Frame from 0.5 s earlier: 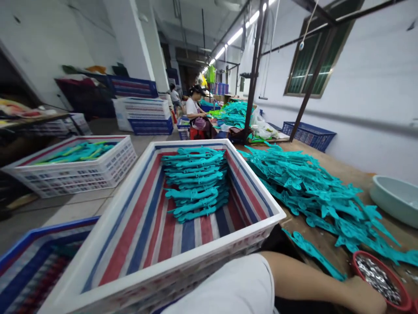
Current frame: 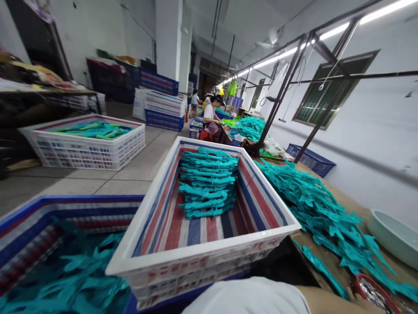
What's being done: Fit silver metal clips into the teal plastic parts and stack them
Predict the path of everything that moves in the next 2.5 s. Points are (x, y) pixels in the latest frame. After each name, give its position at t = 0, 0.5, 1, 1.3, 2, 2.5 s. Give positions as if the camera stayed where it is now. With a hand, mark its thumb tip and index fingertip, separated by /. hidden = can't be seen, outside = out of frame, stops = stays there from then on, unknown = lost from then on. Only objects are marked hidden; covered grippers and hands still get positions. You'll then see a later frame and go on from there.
teal plastic part: (336, 286) outside outside outside outside outside

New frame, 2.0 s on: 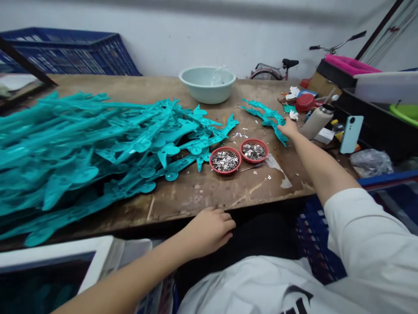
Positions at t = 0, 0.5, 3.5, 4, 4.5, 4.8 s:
teal plastic part: (206, 141) (206, 141) (202, 142) (216, 131) (249, 172) (243, 191)
left hand: (226, 234)/(228, 234) (230, 225)/(232, 229) (218, 149)/(212, 139) (220, 137)/(218, 130) (276, 229)/(271, 193) (243, 212)/(255, 210)
right hand: (277, 126)/(280, 119) (273, 136)/(278, 126) (248, 152)/(242, 150) (262, 172)/(257, 174) (263, 183)/(248, 167) (258, 190)/(247, 187)

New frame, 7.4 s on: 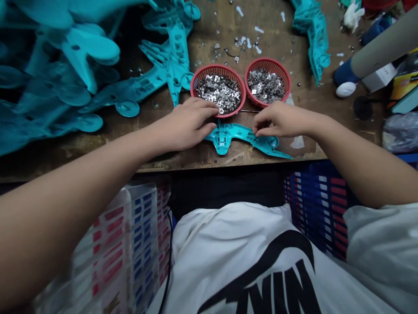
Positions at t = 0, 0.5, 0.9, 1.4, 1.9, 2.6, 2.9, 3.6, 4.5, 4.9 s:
small silver metal clip: hidden hidden hidden hidden hidden (217, 111) (237, 130) (247, 110) (240, 135) (240, 137)
left hand: (215, 125)/(222, 117) (218, 132)/(223, 114) (217, 135)/(223, 113) (219, 130)/(220, 110) (223, 131)/(220, 107) (227, 107)/(207, 101) (246, 132)/(225, 120) (223, 135)/(236, 130) (222, 160)/(233, 154) (223, 160)/(233, 153)
right hand: (252, 136)/(253, 138) (254, 134)/(252, 140) (257, 132)/(253, 137) (255, 134)/(251, 138) (254, 136)/(249, 139) (245, 130)/(236, 131) (235, 132)/(227, 130) (240, 114)/(241, 113) (241, 135)/(236, 138) (241, 136)/(236, 141)

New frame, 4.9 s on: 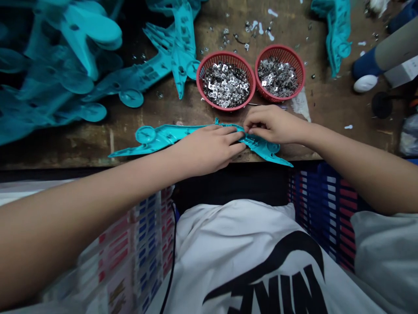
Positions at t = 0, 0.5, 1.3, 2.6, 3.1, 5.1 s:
left hand: (228, 156)/(239, 149) (229, 152)/(239, 148) (224, 152)/(239, 142) (227, 144)/(245, 134) (227, 143)/(241, 138) unknown
right hand: (247, 132)/(242, 136) (263, 112)/(255, 112) (257, 130)/(246, 130) (259, 135)/(254, 137) (258, 130)/(255, 134) (251, 126)/(249, 127)

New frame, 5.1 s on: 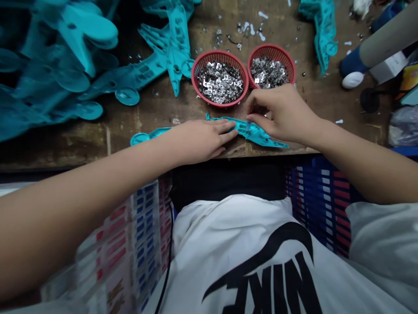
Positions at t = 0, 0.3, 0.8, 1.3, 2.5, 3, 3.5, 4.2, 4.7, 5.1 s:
teal plastic part: hidden (217, 127) (218, 127) (218, 128) outside outside outside outside stops
teal plastic part: hidden hidden hidden hidden hidden hidden hidden outside (174, 79) (225, 132)
right hand: (245, 122)/(244, 123) (246, 112)/(244, 112) (237, 113)/(238, 112) (248, 124)/(245, 116) (316, 35)/(326, 19) (319, 36)/(330, 25) unknown

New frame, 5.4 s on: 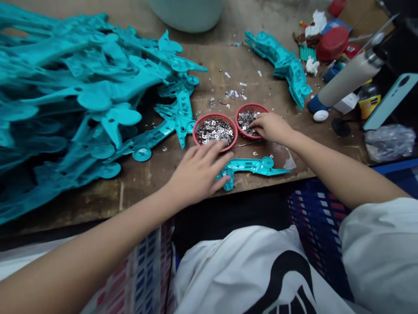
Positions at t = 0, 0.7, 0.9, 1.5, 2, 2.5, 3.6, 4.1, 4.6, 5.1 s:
teal plastic part: (223, 171) (224, 171) (224, 171) (224, 168) (218, 170) (218, 170) (213, 169) (213, 166) stops
small silver metal clip: hidden hidden (256, 121) (246, 143) (241, 157) (241, 159) hidden hidden hidden hidden
left hand: (225, 176)/(230, 158) (210, 153)/(210, 141) (206, 150)/(211, 139) (222, 177)/(227, 181) (217, 177)/(221, 181) (215, 179)/(221, 181) (211, 175)/(222, 181) unknown
right hand: (255, 128)/(248, 128) (251, 122)/(251, 119) (251, 123)/(252, 120) (247, 145)/(241, 145) (243, 157)/(239, 158) (246, 157)/(237, 160) (241, 161)/(238, 166) (371, 45)/(368, 30) (373, 101)/(409, 79) (376, 100)/(413, 82)

